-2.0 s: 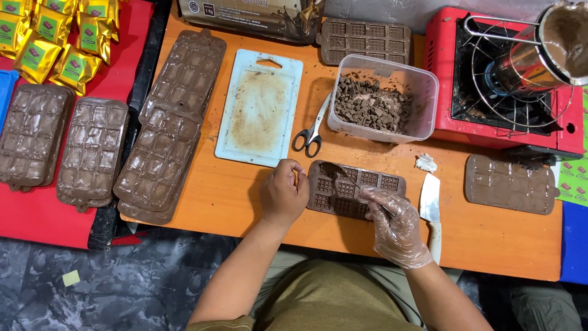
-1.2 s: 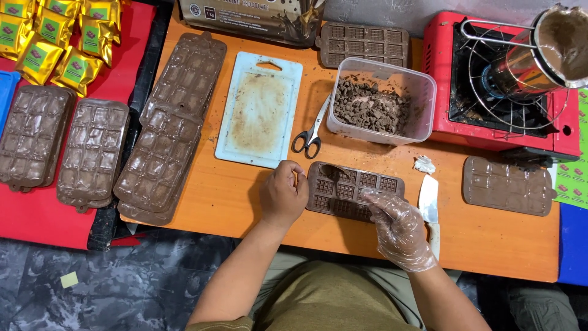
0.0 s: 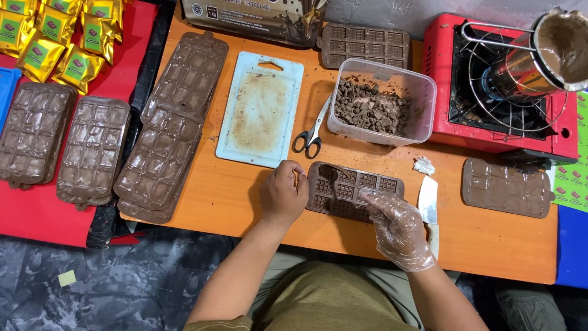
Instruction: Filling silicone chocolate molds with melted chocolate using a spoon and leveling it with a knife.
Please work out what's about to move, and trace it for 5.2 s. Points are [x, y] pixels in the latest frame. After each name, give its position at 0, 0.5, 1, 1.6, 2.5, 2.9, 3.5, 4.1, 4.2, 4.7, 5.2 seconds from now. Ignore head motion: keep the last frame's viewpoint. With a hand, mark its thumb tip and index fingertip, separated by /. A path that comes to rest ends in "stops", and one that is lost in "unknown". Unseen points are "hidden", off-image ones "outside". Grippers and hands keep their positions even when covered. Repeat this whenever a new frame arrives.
metal spoon: [356, 186] [349, 188] [348, 194] [357, 195] [343, 205] [356, 202] [357, 201] stops
right hand: [369, 199]/[360, 195] [362, 200]/[352, 198] [363, 210]/[354, 203] [372, 212]/[364, 208] [357, 221]/[346, 219] [369, 222]/[361, 218] [372, 223]/[367, 216] [370, 218]/[363, 215] [365, 217]/[358, 214] [362, 215]/[358, 213] [369, 221]/[364, 213]

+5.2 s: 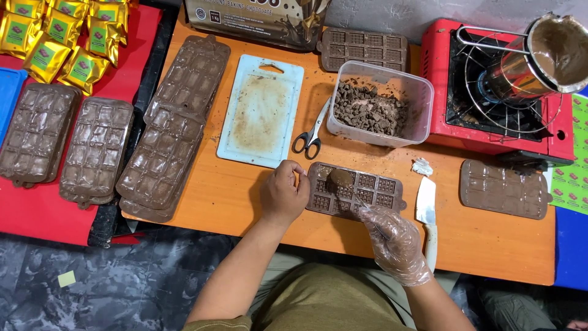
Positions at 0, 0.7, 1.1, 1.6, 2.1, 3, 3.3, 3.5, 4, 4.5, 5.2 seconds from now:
metal spoon: [356, 197] [352, 201] [353, 202] [357, 201] [359, 198] [360, 198] [360, 197] [360, 198] [361, 202] [363, 199] [371, 204]
right hand: [369, 220]/[363, 212] [364, 223]/[359, 213] [369, 225]/[363, 217] [371, 222]/[365, 216] [370, 216]/[365, 210] [373, 219]/[367, 213] [375, 218]/[369, 213] [375, 220]/[368, 213] [378, 221]/[368, 216] [378, 221]/[372, 215] [384, 223]/[380, 216]

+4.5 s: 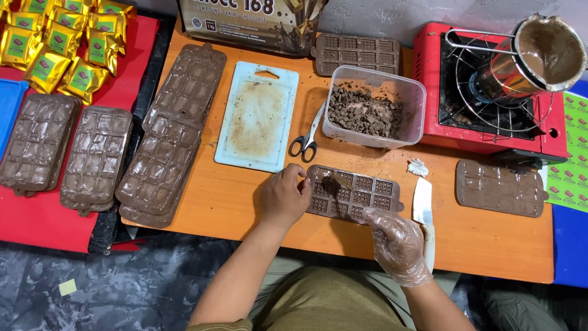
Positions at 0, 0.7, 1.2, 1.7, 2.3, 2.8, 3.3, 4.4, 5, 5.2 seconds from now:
metal spoon: [360, 200] [369, 205] [388, 228] [404, 234] [459, 199] outside outside outside [578, 51] [587, 58]
left hand: [305, 183]/[301, 178] [307, 183]/[302, 177] [310, 189]/[302, 184] [315, 197]/[307, 190] [312, 193]/[309, 183] [306, 187]/[305, 178] [300, 186]/[303, 178] stops
right hand: [376, 221]/[370, 215] [381, 223]/[377, 217] [412, 243]/[404, 238] [433, 250]/[425, 247] [495, 222]/[487, 215] outside outside outside outside/[579, 47] outside

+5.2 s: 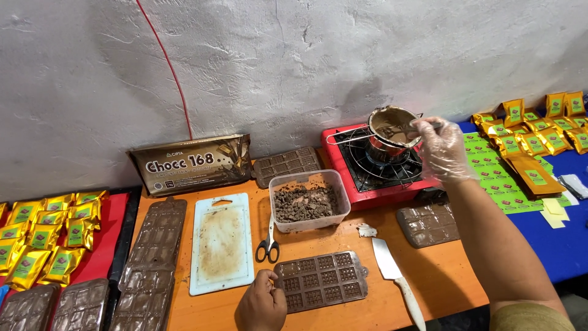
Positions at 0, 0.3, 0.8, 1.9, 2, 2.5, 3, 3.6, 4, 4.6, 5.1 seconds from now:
metal spoon: [407, 131] [413, 134] [411, 146] [360, 253] [351, 267] [326, 277] [321, 273] [320, 271] stops
right hand: [419, 123]/[410, 126] [433, 128]/[432, 130] [430, 152]/[428, 149] [397, 259]/[392, 258] [381, 270]/[376, 271] [346, 286]/[341, 279] [341, 283]/[335, 280] [339, 281]/[333, 277] stops

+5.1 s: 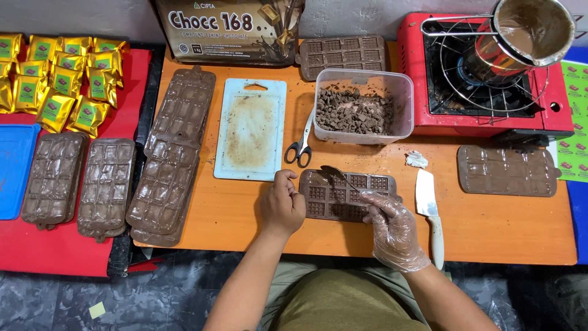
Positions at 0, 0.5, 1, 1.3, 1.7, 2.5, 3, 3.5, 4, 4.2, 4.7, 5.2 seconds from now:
metal spoon: [353, 187] [350, 191] [347, 194] [350, 192] [358, 190] [345, 186] [356, 190] [349, 201] [342, 204] stops
right hand: [371, 203]/[362, 197] [370, 208]/[361, 201] [368, 210]/[361, 205] [370, 209]/[362, 205] [374, 207]/[366, 201] [362, 199]/[353, 194] [373, 208]/[364, 202] [369, 223]/[360, 211] [362, 224]/[353, 214] [366, 225]/[355, 214] [372, 224]/[357, 218] [368, 228]/[359, 222]

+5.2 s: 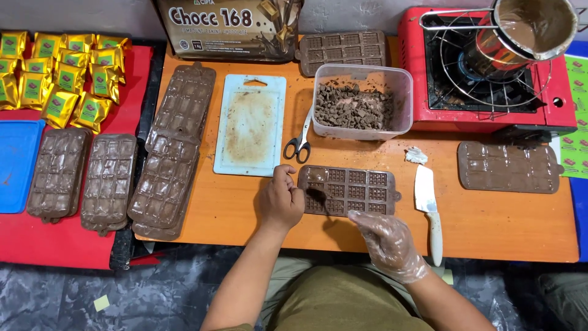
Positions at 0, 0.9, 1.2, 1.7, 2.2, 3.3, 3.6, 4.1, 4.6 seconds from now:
metal spoon: [341, 204] [347, 205] [347, 208] [349, 206] [349, 211] [456, 213] outside [582, 32] [542, 36]
left hand: [292, 190]/[292, 174] [293, 190]/[293, 175] [293, 191]/[293, 175] [293, 192]/[295, 175] [304, 195]/[296, 180] [352, 212]/[317, 174] [315, 194]/[291, 169] [309, 191]/[294, 171] [308, 192]/[296, 172]
right hand: [366, 224]/[357, 218] [371, 228]/[364, 219] [368, 228]/[362, 220] [371, 228]/[363, 223] [371, 229]/[363, 224] [497, 240]/[490, 235] outside outside [570, 35]/[555, 31]

